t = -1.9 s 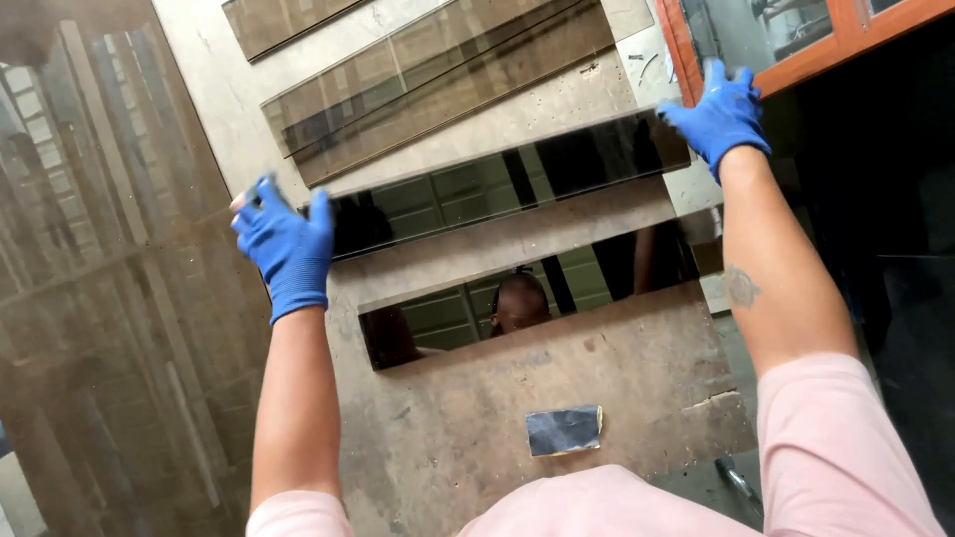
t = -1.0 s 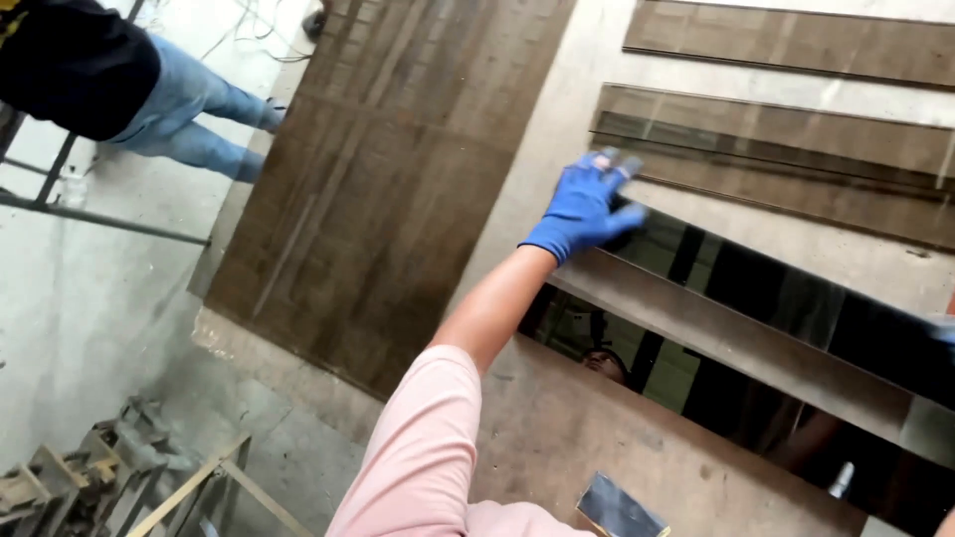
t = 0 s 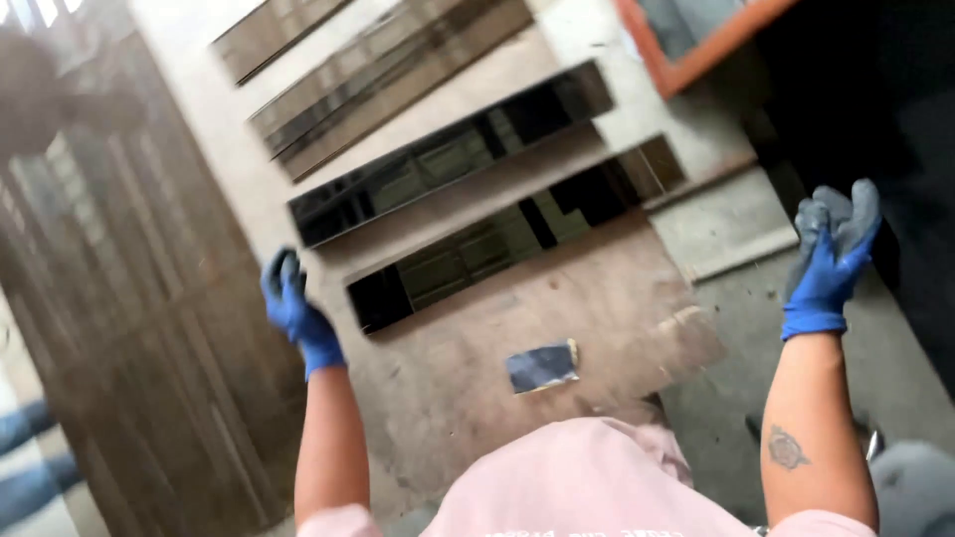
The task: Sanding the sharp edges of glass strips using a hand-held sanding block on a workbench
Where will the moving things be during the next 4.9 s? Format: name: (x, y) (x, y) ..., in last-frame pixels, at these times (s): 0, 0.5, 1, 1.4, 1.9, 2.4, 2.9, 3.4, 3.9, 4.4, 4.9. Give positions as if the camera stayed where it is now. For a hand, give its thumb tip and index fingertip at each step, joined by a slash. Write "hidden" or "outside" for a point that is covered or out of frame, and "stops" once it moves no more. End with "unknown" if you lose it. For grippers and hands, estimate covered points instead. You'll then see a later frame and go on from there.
pile of tinted glass strips: (391, 78) (391, 78) (391, 78) (391, 78) (391, 78) (391, 78) (387, 83) (378, 102) (389, 96) (396, 103) (396, 103)
brown tinted glass strip: (284, 30) (284, 30) (284, 30) (284, 30) (284, 30) (284, 30) (284, 30) (284, 30) (338, 15) (354, 48) (355, 73)
left hand: (289, 264)/(281, 253) (660, 284)/(665, 275) (801, 207)/(801, 200) (781, 36)/(787, 31) outside (538, 12)/(526, 24) outside (432, 13)/(398, 23) (424, 10)/(387, 25) outside outside
right hand: (821, 211)/(865, 187) (820, 437)/(820, 448) (852, 330)/(842, 336) (887, 213)/(880, 223) (815, 54)/(812, 65) outside outside (491, 20)/(446, 16) outside outside outside

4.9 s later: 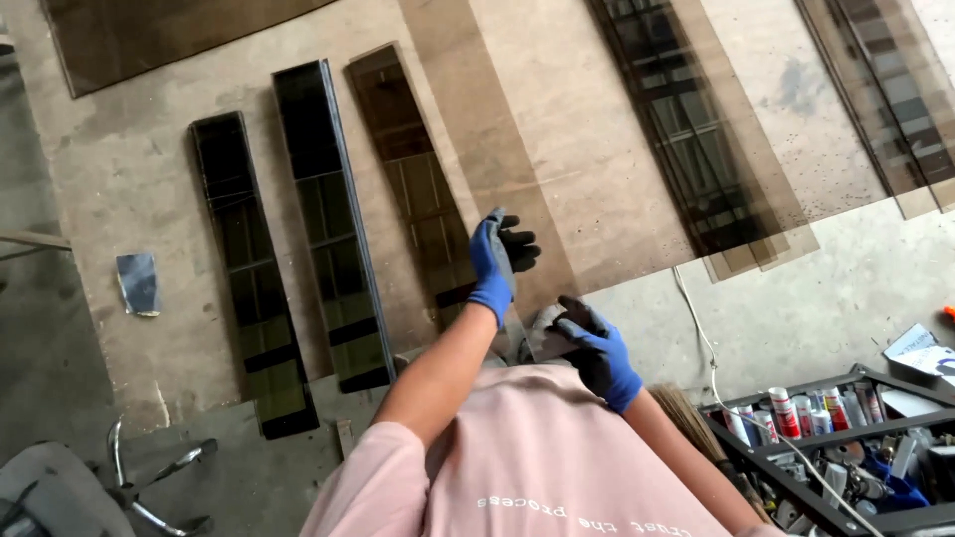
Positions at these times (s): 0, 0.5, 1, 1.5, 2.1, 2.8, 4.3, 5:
brown tinted glass strip: (489, 157) (428, 190) (430, 196) hidden hidden hidden hidden hidden
bunch of smoky glass strips: (698, 127) (698, 127) (698, 127) (698, 127) (693, 96) (656, 93) (677, 119) (468, 179)
left hand: (502, 210)/(515, 219) (423, 215)/(428, 223) (422, 235)/(426, 242) (403, 251)/(412, 240) (802, 160)/(825, 126) (731, 152)/(742, 119) (675, 114)/(683, 123) (454, 190)/(460, 186)
right hand: (564, 319)/(568, 298) (465, 338)/(471, 316) (474, 342)/(477, 339) (652, 270)/(673, 253) (766, 229)/(807, 194) (697, 263)/(744, 203) (755, 260)/(764, 240) (536, 343)/(543, 324)

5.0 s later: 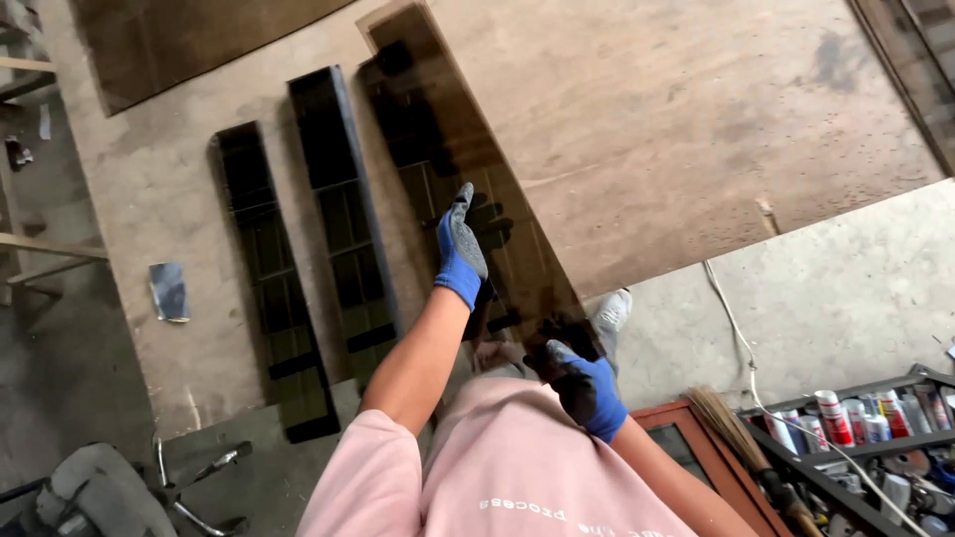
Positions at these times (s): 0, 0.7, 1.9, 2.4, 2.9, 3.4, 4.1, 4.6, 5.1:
pile of tinted glass strips: (433, 201) (433, 201) (417, 221) (408, 199) (398, 183) (385, 189) (358, 171) (375, 146) (363, 129)
bunch of smoky glass strips: (475, 182) (455, 208) (436, 217) hidden hidden hidden hidden hidden hidden
left hand: (461, 195)/(468, 189) (434, 208)/(439, 208) (413, 211)/(393, 192) (398, 232)/(391, 218) (404, 227)/(378, 215) (448, 397)/(474, 363) (443, 397)/(443, 393) (379, 161)/(373, 148) (395, 162)/(383, 145)
right hand: (545, 348)/(553, 329) (489, 379)/(494, 370) (474, 379)/(488, 412) (447, 249)/(456, 203) (461, 218)/(459, 188) (335, 72)/(344, 43) (344, 83)/(343, 56) (421, 125)/(426, 89) (410, 147)/(421, 103)

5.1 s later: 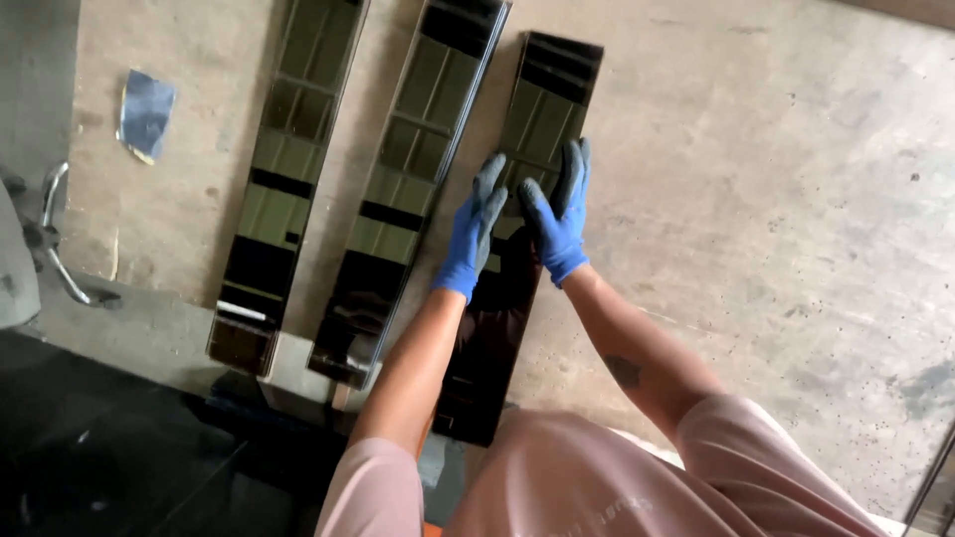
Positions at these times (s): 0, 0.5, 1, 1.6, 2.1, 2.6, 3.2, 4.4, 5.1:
pile of tinted glass strips: (516, 236) (510, 232) (510, 254) stops
small bunch of brown glass strips: outside outside outside outside outside outside (952, 415) (529, 255) (505, 262)
left hand: (500, 190)/(500, 155) (506, 175)/(504, 144) (503, 219)/(520, 206) outside/(949, 406) (923, 397)/(904, 391) outside outside (518, 237)/(506, 217) (482, 280)/(456, 242)
right hand: (526, 181)/(572, 140) (533, 172)/(589, 137) (872, 506)/(925, 531) outside/(929, 501) outside/(913, 523) outside outside (496, 456)/(505, 435) (475, 429)/(480, 418)

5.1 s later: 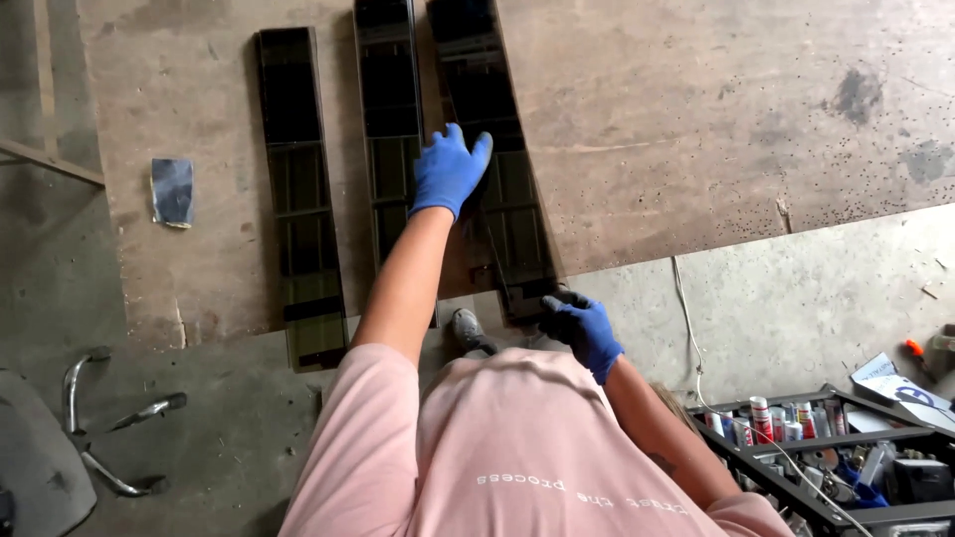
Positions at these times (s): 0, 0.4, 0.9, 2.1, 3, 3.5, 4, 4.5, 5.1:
pile of tinted glass strips: (492, 149) (496, 172) (496, 149) (504, 144) (500, 167) (506, 160) (509, 149) (506, 152) (620, 176)
left hand: (487, 138)/(455, 138) (461, 186)/(450, 173) (480, 203)/(465, 189) (464, 78)/(443, 65) (480, 316)/(496, 294) (497, 295)/(506, 298) (507, 289)/(505, 294) (501, 286)/(506, 281) (473, 280)/(474, 279)
right hand: (548, 303)/(547, 298) (554, 299)/(572, 314) (535, 208)/(553, 179) (495, 28)/outside (434, 7)/outside outside (512, 40)/(494, 61) (504, 67)/(494, 68) (657, 139)/(670, 103)

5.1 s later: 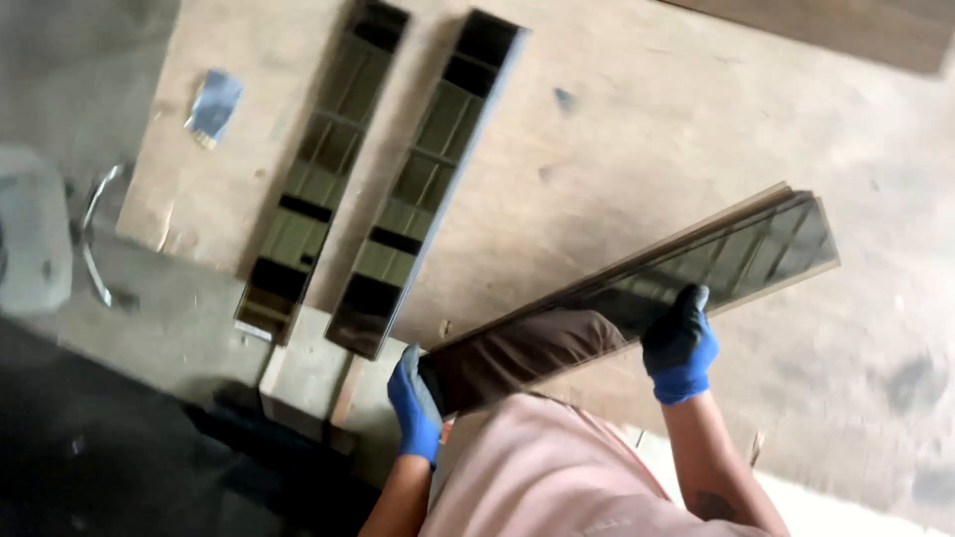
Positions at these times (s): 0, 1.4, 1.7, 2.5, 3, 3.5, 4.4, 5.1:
stack of dark glass strips: (322, 167) (322, 167) (322, 167) (322, 167) (322, 167) (308, 163) (300, 155) (710, 254)
pile of tinted glass strips: (627, 306) (757, 293) (766, 296) (738, 270) stops
left hand: (413, 344)/(418, 340) (606, 164)/(591, 192) (619, 157)/(598, 190) (166, 96)/(131, 76) (195, 294)/(195, 318) (224, 304)/(227, 297) (135, 317)/(144, 306) (513, 158)/(508, 160)
right hand: (669, 310)/(703, 284) (806, 379)/(765, 380) (785, 329)/(776, 317) (741, 301)/(747, 272) (430, 215)/(425, 186) (283, 118)/(302, 70) (329, 121)/(349, 133) (791, 304)/(787, 311)

